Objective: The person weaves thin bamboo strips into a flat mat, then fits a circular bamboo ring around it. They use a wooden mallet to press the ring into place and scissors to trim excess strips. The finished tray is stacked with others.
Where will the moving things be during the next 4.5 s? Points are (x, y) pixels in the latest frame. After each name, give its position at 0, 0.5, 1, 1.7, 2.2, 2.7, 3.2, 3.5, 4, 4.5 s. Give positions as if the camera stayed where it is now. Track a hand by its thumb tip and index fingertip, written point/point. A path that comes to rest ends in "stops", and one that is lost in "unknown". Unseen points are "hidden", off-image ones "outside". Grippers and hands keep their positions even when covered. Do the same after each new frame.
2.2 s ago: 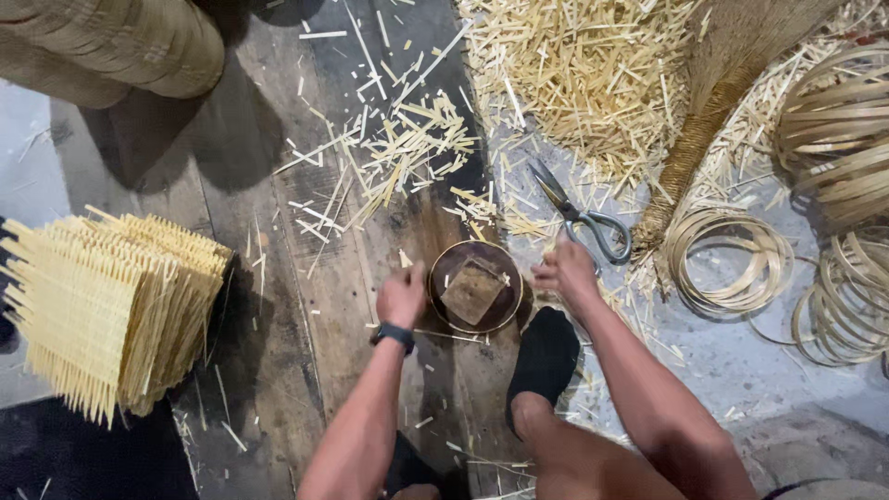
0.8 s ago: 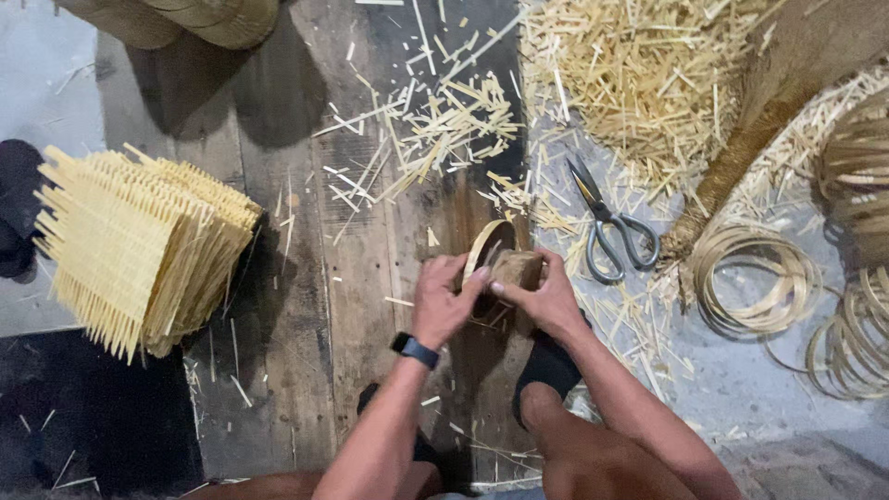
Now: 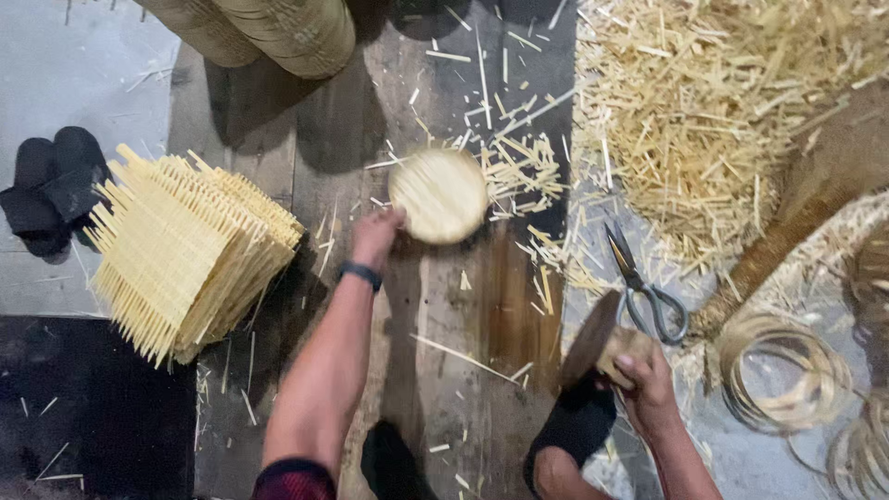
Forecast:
round wooden press with block handle: (607, 347) (606, 353) (499, 316) (494, 312) hidden hidden hidden hidden hidden hidden
round woven bamboo tray: (438, 196) (397, 109) stops
woven bamboo mat tray base: (157, 256) (157, 256) (157, 256) (94, 253) (482, 308) (475, 310) (479, 313) (495, 311) stops
thin bamboo ring: hidden hidden hidden hidden hidden hidden hidden hidden outside (665, 376)
left hand: (403, 208)/(402, 208) (400, 158)/(405, 166) (460, 289)/(455, 308) (95, 268)/(100, 275) (489, 373)/(478, 350) (439, 311)/(432, 298) (441, 309)/(423, 284) (429, 280)/(373, 254) (415, 274)/(371, 247) (696, 423)/(709, 389)
right hand: (626, 360)/(621, 335) (628, 370)/(624, 335) (537, 317)/(528, 327) (564, 323)/(545, 327) (536, 313)/(541, 315) (531, 313)/(538, 313) (684, 319)/(697, 315) (854, 379)/outside (866, 401)/(878, 409) (710, 396)/(703, 381)

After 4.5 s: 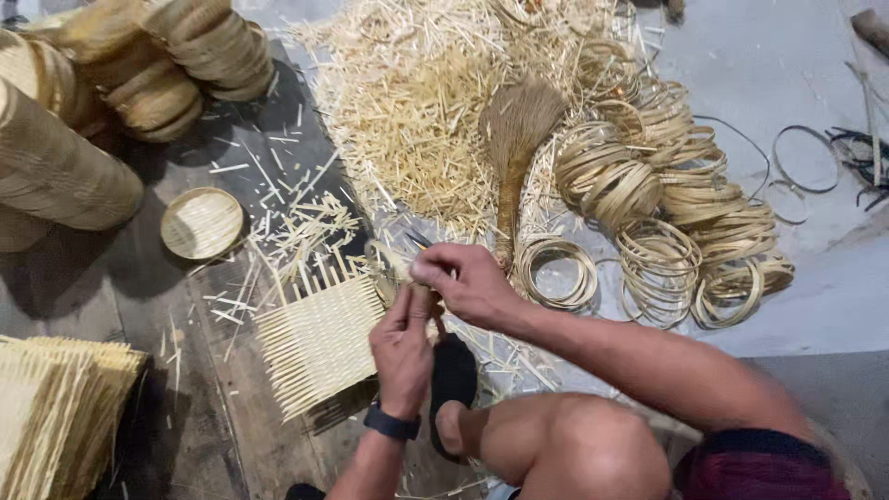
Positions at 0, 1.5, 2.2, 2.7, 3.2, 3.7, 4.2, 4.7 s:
woven bamboo mat tray base: (324, 342) (324, 342) (324, 342) (324, 342) (324, 342) (324, 342) (324, 342) (354, 326)
thin bamboo ring: (396, 278) (325, 354) (333, 332) (354, 335) (358, 334) (360, 336) (355, 338) (365, 329)
left hand: (423, 293)/(429, 277) (246, 321)/(255, 341) (277, 331)/(276, 331) (316, 349)/(307, 345) (323, 354)/(314, 351) (324, 354)/(315, 352) (318, 346)/(312, 345) (333, 296)/(336, 297)
right hand: (417, 273)/(418, 271) (361, 281)/(365, 312) (371, 301)/(378, 300) (387, 316)/(394, 304) (388, 313)/(394, 303) (389, 313)/(394, 305) (382, 312)/(387, 300) (374, 368)/(381, 383)

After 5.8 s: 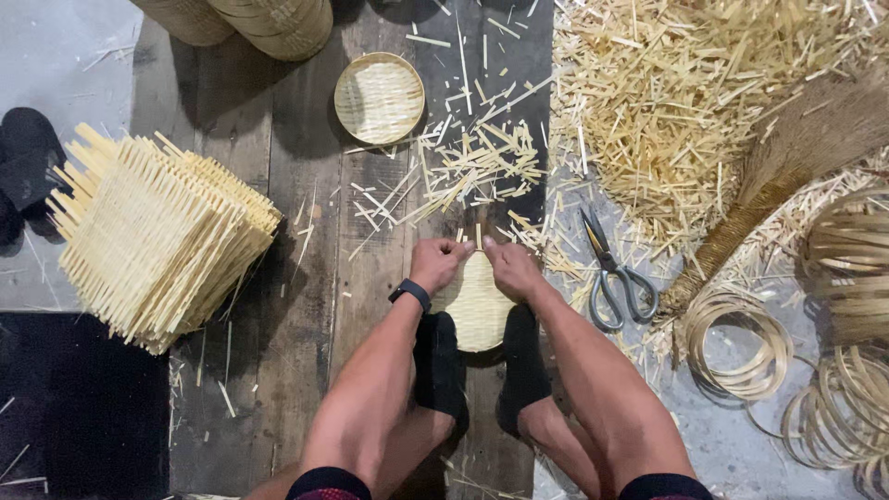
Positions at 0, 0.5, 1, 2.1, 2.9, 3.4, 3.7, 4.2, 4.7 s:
round wooden press with block handle: hidden hidden hidden (472, 332) (514, 301) (507, 294) (507, 294) (510, 299) (513, 304)
woven bamboo mat tray base: (474, 299) (475, 313) (472, 306) (461, 341) (520, 305) (509, 293) (509, 294) (514, 299) (517, 303)
metal scissors: (610, 267) (610, 267) (610, 267) (610, 267) (611, 261) (607, 291) (547, 322) (566, 303) (558, 290)
left hand: (471, 246)/(462, 256) (436, 280)/(419, 282) (431, 282)/(425, 280) (386, 303)/(382, 297) (519, 317)/(471, 286) (523, 323)/(484, 273) (522, 321)/(485, 274) (516, 333)/(494, 274) (492, 327)/(511, 274)
right hand: (487, 239)/(498, 267) (440, 263)/(453, 259) (443, 262)/(455, 252) (498, 363)/(484, 301) (586, 279)/(608, 264) (588, 325)/(595, 318) (536, 343)/(541, 358) (568, 321)/(594, 303) (567, 305)/(589, 301)

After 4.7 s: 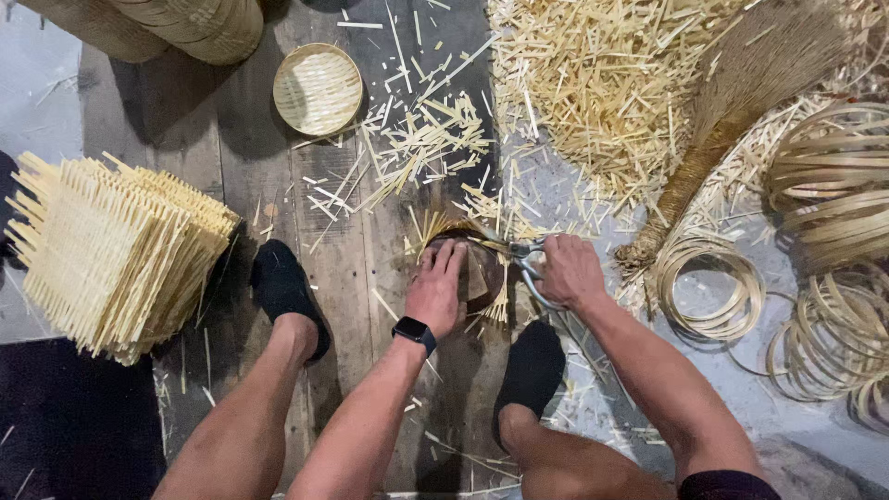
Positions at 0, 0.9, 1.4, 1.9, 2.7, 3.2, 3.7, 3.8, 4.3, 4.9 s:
round wooden press with block handle: (468, 271) (465, 278) (463, 276) (458, 277) (460, 280) (455, 286) (455, 285) (456, 285) (469, 300) (468, 302)
woven bamboo mat tray base: (464, 269) (462, 276) (459, 276) (453, 277) (456, 280) (451, 286) (452, 286) (452, 285) (465, 298) (467, 301)
metal scissors: (521, 251) (519, 258) (521, 258) (521, 260) (522, 268) (513, 259) (522, 261) (538, 258) (582, 243) (582, 243)
left hand: (451, 296)/(461, 241) (464, 302)/(456, 249) (482, 302)/(448, 249) (470, 307)/(439, 253) (479, 309)/(445, 251) (470, 315)/(460, 254) (480, 324)/(468, 264) (474, 326)/(468, 267) (443, 263)/(438, 259) (426, 271)/(415, 273)
right hand: (530, 266)/(553, 260) (538, 269)/(551, 257) (538, 268)/(555, 256) (534, 273)/(555, 260) (534, 283)/(553, 256) (529, 278)/(548, 264) (537, 272)/(548, 265) (547, 286)/(567, 276) (502, 281)/(507, 265) (510, 292)/(519, 287)

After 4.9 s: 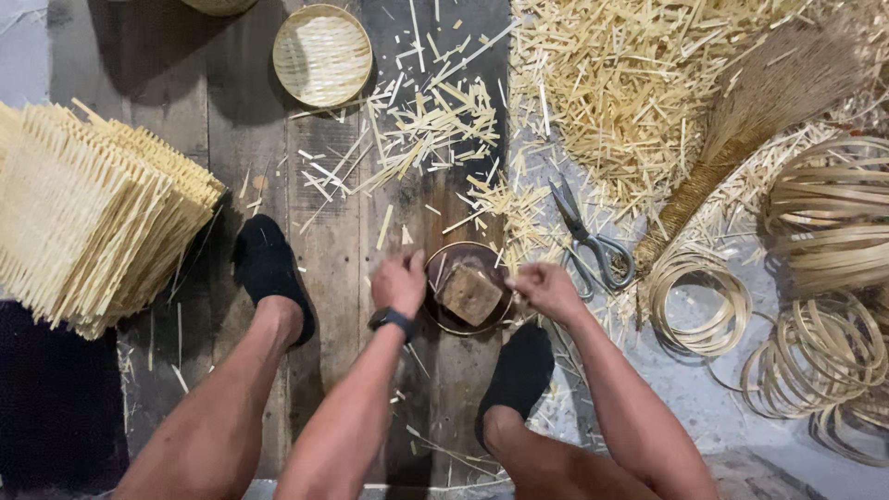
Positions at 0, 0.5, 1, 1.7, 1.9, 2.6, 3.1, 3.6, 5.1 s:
round wooden press with block handle: (468, 290) (475, 290) (463, 277) (492, 291) (510, 298) (536, 333) (575, 350) (555, 336) (456, 260)
woven bamboo mat tray base: (467, 289) (473, 289) (462, 278) (470, 272) (447, 278) (425, 218) (310, 37) stops
thin bamboo ring: (467, 289) (473, 289) (462, 278) (470, 272) (447, 278) (425, 218) (310, 37) stops
left hand: (427, 256)/(415, 256) (429, 281)/(423, 283) (437, 303)/(443, 311) (470, 270)/(466, 258) (420, 245)/(422, 244) (415, 277)/(429, 256) (320, 108)/(329, 91) (319, 101)/(329, 89) (222, 201)/(168, 176)
right hand: (513, 283)/(521, 278) (514, 291)/(515, 296) (494, 301)/(495, 306) (482, 300)/(500, 287) (524, 298)/(518, 285) (555, 340)/(543, 318) (597, 357)/(576, 328) (580, 347)/(563, 315) (497, 280)/(489, 292)

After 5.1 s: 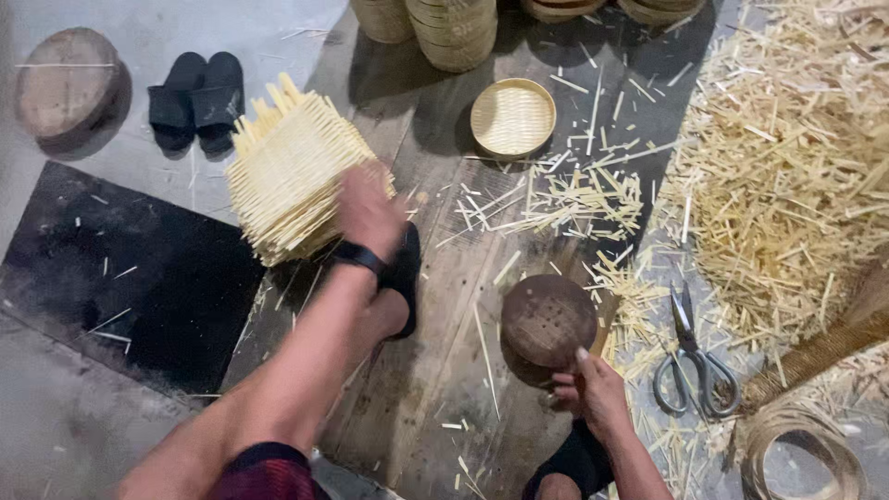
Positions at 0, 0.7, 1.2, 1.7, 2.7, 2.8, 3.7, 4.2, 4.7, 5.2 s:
square woven bamboo mat: (292, 167) (280, 151) (252, 130) (553, 301) (537, 319) (536, 319) (533, 316) (551, 326) stops
metal scissors: (689, 349) (689, 349) (689, 349) (689, 349) (689, 349) (689, 349) (691, 346) (683, 338) (726, 399) (674, 379)
left hand: (403, 201)/(379, 171) (274, 185)/(260, 176) (209, 151)/(202, 148) (488, 287)/(484, 286) (520, 358)/(513, 357) (521, 357)/(514, 357) (517, 355)/(515, 358) (533, 372)/(524, 368) (641, 342)/(647, 308) (544, 255)/(545, 250)
right hand: (583, 352)/(569, 362) (594, 372)/(577, 374) (595, 370)/(578, 372) (622, 336)/(593, 329) (577, 337)/(581, 340) (576, 337)/(581, 339) (678, 372)/(677, 369) (683, 366)/(682, 366) (715, 387)/(721, 377) (618, 281)/(619, 282)

